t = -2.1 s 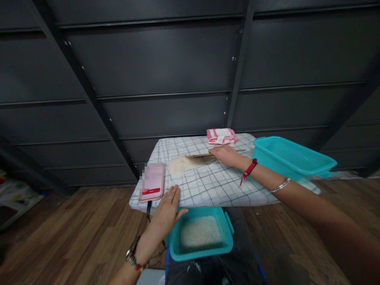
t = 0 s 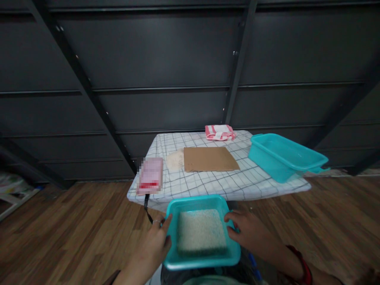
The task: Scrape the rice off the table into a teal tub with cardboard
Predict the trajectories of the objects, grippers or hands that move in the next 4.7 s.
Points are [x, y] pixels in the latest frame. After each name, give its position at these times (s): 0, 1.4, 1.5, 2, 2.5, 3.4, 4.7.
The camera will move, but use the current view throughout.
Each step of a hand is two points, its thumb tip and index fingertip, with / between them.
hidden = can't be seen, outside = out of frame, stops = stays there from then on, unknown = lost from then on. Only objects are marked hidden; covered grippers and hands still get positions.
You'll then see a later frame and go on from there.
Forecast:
brown cardboard sheet: [210, 159] [210, 159] [210, 159] [210, 159] [208, 159] [217, 143] [217, 158]
left hand: [162, 235]/[176, 214] [168, 206]/[181, 199] [168, 208]/[184, 204] [174, 202]/[179, 192] [174, 202]/[179, 191] stops
right hand: [231, 227]/[222, 223] [209, 198]/[199, 197] [209, 199]/[199, 197] [207, 199]/[199, 196] [215, 175]/[209, 167] [222, 145]/[216, 143] [225, 158]/[215, 158]

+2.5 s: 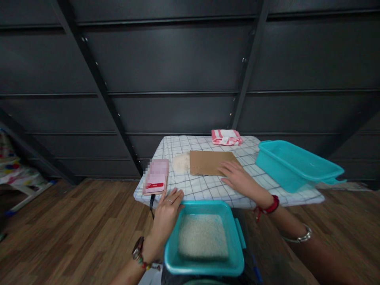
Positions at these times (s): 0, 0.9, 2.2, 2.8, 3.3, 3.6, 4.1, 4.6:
brown cardboard sheet: [214, 163] [224, 148] [223, 163] [227, 169] [230, 175] [230, 173] [230, 175] [234, 178]
pile of white rice: [181, 163] [181, 163] [187, 165] [188, 166] stops
right hand: [221, 179]/[215, 171] [229, 150]/[223, 147] [232, 163]/[221, 163] [241, 170]/[226, 168] [244, 176]/[227, 174] [244, 175]/[227, 172] [241, 177]/[227, 175] [247, 177]/[232, 177]

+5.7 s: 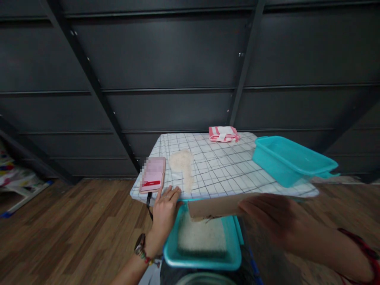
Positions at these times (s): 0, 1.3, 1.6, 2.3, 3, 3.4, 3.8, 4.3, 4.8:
brown cardboard sheet: [236, 205] [207, 162] [211, 168] [231, 194] [239, 176] [243, 201] [238, 185] [223, 157] [200, 147]
right hand: [264, 208]/[243, 209] [213, 162]/[205, 163] [220, 169]/[210, 170] [250, 191]/[238, 198] [252, 180]/[239, 179] [268, 217]/[245, 212] [248, 190]/[237, 191] [232, 158]/[220, 157] [207, 148]/[199, 147]

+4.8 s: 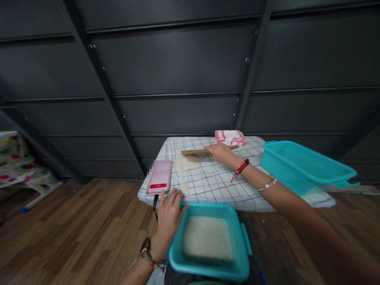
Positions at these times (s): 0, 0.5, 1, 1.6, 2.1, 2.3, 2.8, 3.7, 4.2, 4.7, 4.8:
brown cardboard sheet: [206, 151] [214, 162] [216, 162] [221, 168] [234, 166] [239, 171] [238, 196] [228, 171] [225, 184] [237, 191] [240, 172]
pile of white rice: [185, 165] [186, 170] [186, 172] [187, 178] [188, 182] [188, 182] [185, 179] [185, 179] [182, 177] stops
right hand: [214, 152]/[206, 151] [226, 161]/[214, 160] [228, 162]/[215, 161] [235, 168]/[220, 167] [247, 168]/[231, 166] [251, 173]/[237, 172] [250, 202]/[238, 205] [238, 173]/[227, 173] [237, 186]/[226, 188] [257, 190]/[241, 192] [255, 175]/[238, 174]

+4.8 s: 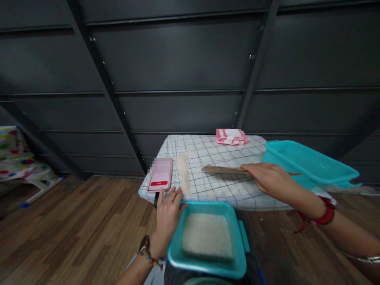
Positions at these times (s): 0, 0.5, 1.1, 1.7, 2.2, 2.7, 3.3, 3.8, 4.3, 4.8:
brown cardboard sheet: [242, 171] [251, 207] [211, 143] [212, 154] [195, 144] [209, 154] [199, 155] [200, 156] [207, 157] [223, 155]
right hand: [258, 174]/[241, 173] [274, 217]/[255, 213] [215, 143]/[209, 142] [221, 152]/[211, 151] [200, 144]/[194, 144] [219, 154]/[209, 154] [207, 154]/[199, 155] [208, 156]/[200, 156] [216, 157]/[206, 156] [233, 155]/[221, 153]

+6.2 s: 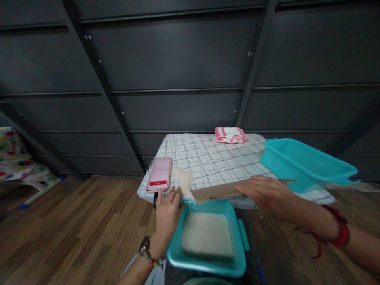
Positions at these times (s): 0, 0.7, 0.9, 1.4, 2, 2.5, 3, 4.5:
brown cardboard sheet: [235, 189] [251, 182] [255, 196] [248, 202] [212, 165] [223, 180] [236, 197] [244, 183]
right hand: [247, 190]/[236, 196] [271, 186]/[253, 185] [275, 198]/[257, 201] [271, 215]/[249, 210] [218, 164]/[210, 165] [237, 180]/[225, 183] [252, 193]/[244, 201] [259, 187]/[244, 189]

